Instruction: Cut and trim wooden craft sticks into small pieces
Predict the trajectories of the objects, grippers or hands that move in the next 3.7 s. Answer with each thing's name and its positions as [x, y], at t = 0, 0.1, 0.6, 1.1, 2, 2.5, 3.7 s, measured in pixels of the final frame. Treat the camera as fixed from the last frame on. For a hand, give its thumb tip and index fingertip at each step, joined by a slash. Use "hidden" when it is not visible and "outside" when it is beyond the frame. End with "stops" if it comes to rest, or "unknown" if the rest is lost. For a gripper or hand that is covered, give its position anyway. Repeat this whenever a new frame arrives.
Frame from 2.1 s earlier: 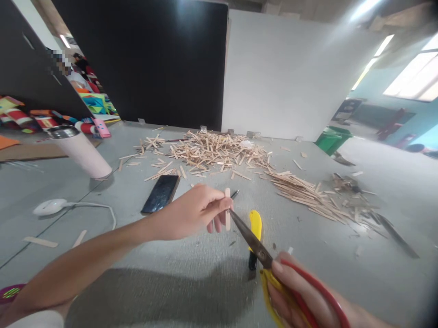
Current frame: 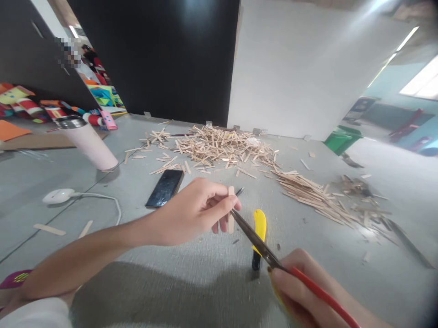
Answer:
red and yellow handled scissors: [277, 264] [277, 264] [275, 263] [279, 259] [288, 234] [299, 231] [297, 232]
wooden craft stick: [231, 209] [231, 209] [228, 210] [229, 210] [248, 221] [262, 227] [258, 226]
left hand: [242, 200]/[239, 218] [242, 200]/[239, 218] [239, 204]/[229, 225] [238, 203]/[234, 221] [263, 217]/[245, 214] [251, 219]/[256, 222] [232, 220]/[246, 230]

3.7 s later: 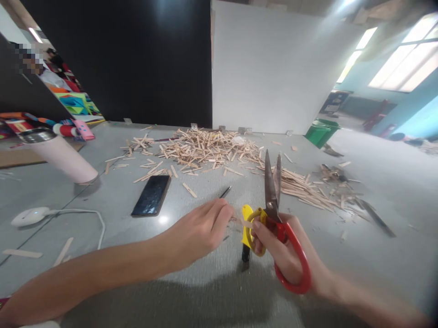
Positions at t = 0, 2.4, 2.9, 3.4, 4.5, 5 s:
red and yellow handled scissors: [274, 220] [254, 200] [254, 201] [267, 211] [275, 254] [274, 256]
wooden craft stick: [240, 220] [233, 201] [232, 202] [228, 210] [220, 191] [219, 194]
right hand: [250, 219]/[258, 246] [237, 203]/[236, 206] [241, 203]/[249, 223] [247, 212]/[251, 240] [265, 257]/[284, 288] [264, 264]/[282, 289]

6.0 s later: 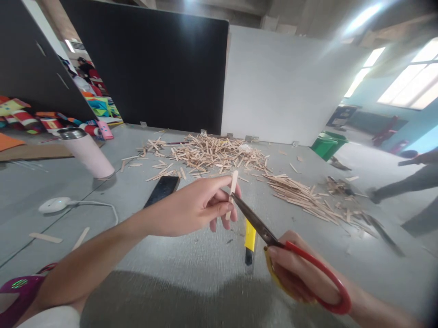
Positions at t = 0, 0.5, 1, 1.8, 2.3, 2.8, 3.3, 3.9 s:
red and yellow handled scissors: [276, 244] [276, 244] [269, 241] [273, 243] [280, 255] [277, 251] [271, 246] [262, 240]
wooden craft stick: [232, 194] [231, 192] [230, 194] [219, 175] [229, 190] [228, 195] [227, 200] [221, 204]
left hand: [237, 204]/[240, 203] [231, 202]/[241, 203] [220, 200]/[219, 211] [211, 183]/[211, 193] [229, 200]/[230, 202] [226, 203]/[228, 208] [216, 202]/[216, 214] [214, 204]/[205, 218]
right hand: [264, 245]/[302, 294] [264, 245]/[306, 296] [253, 243]/[288, 281] [258, 247]/[281, 270] [283, 255]/[289, 294] [272, 254]/[291, 292] [262, 249]/[297, 294] [251, 245]/[283, 272]

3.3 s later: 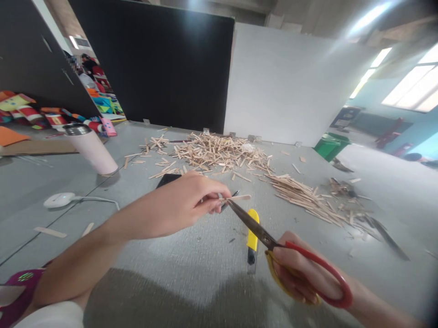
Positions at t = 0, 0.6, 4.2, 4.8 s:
red and yellow handled scissors: [275, 246] [265, 240] [283, 243] [282, 269]
wooden craft stick: [232, 199] [226, 202] hidden [228, 209]
left hand: [221, 200]/[221, 212] [219, 202]/[209, 216] unknown
right hand: [266, 249]/[302, 294] [255, 244]/[287, 272] [278, 253]/[281, 265] [289, 284]/[293, 301]

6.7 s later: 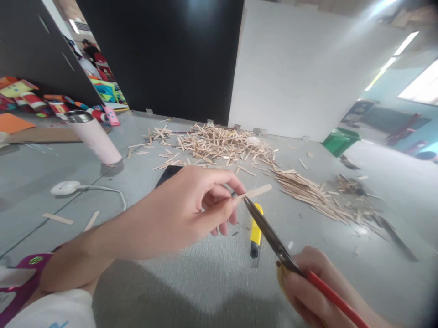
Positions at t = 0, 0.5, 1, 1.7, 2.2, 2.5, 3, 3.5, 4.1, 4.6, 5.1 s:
red and yellow handled scissors: [292, 266] [290, 266] [290, 267] [290, 266] [290, 266] [290, 266] [290, 266] [292, 265] [286, 261] [286, 259] [287, 248]
left hand: [244, 201]/[245, 204] [245, 202]/[250, 209] [246, 201]/[249, 204] [247, 201]/[249, 204] [248, 201]/[250, 205] [248, 202]/[249, 206] [250, 200]/[253, 204] [252, 199]/[254, 204] [234, 207]/[239, 215] [225, 203]/[229, 212] [232, 197]/[237, 207]
right hand: [289, 274]/[309, 302] [284, 272]/[308, 302] [275, 270]/[313, 300] [271, 271]/[304, 300] [270, 273]/[305, 301] [270, 272]/[306, 303] [270, 271]/[306, 299] [271, 271]/[308, 298] [263, 276]/[309, 296] [266, 260]/[304, 306] [279, 248]/[309, 301]

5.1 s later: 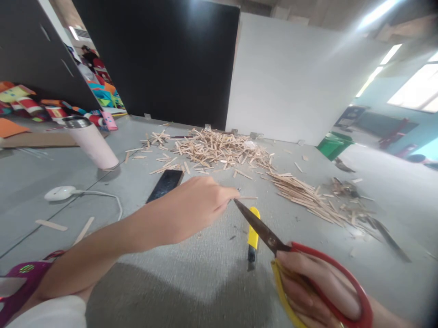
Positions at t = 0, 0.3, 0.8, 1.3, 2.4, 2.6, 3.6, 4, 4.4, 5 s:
red and yellow handled scissors: [283, 251] [282, 250] [283, 254] [287, 237] [282, 209] stops
wooden craft stick: [239, 198] [238, 188] [238, 188] [232, 167] [230, 205] [232, 207] [239, 209] [241, 215] [240, 213] [240, 221]
yellow utility knife: [253, 237] [253, 237] [253, 237] [253, 237] [261, 201] [259, 207] [259, 208] [261, 208] [255, 215] [262, 210]
left hand: [229, 201]/[234, 211] [232, 193]/[228, 208] [236, 185]/[224, 206] [236, 177]/[225, 189] [236, 195]/[237, 207] [243, 208]/[240, 211] [240, 214]/[243, 216] [243, 217]/[244, 225] [242, 217]/[243, 221] [243, 218]/[240, 222]
right hand: [275, 251]/[305, 303] [281, 252]/[292, 309] [278, 261]/[298, 316] [270, 239]/[296, 258] [266, 212]/[262, 213] [262, 214]/[258, 212] [263, 217]/[264, 203] [262, 216]/[258, 205] [258, 217]/[252, 212] [272, 219]/[265, 206]

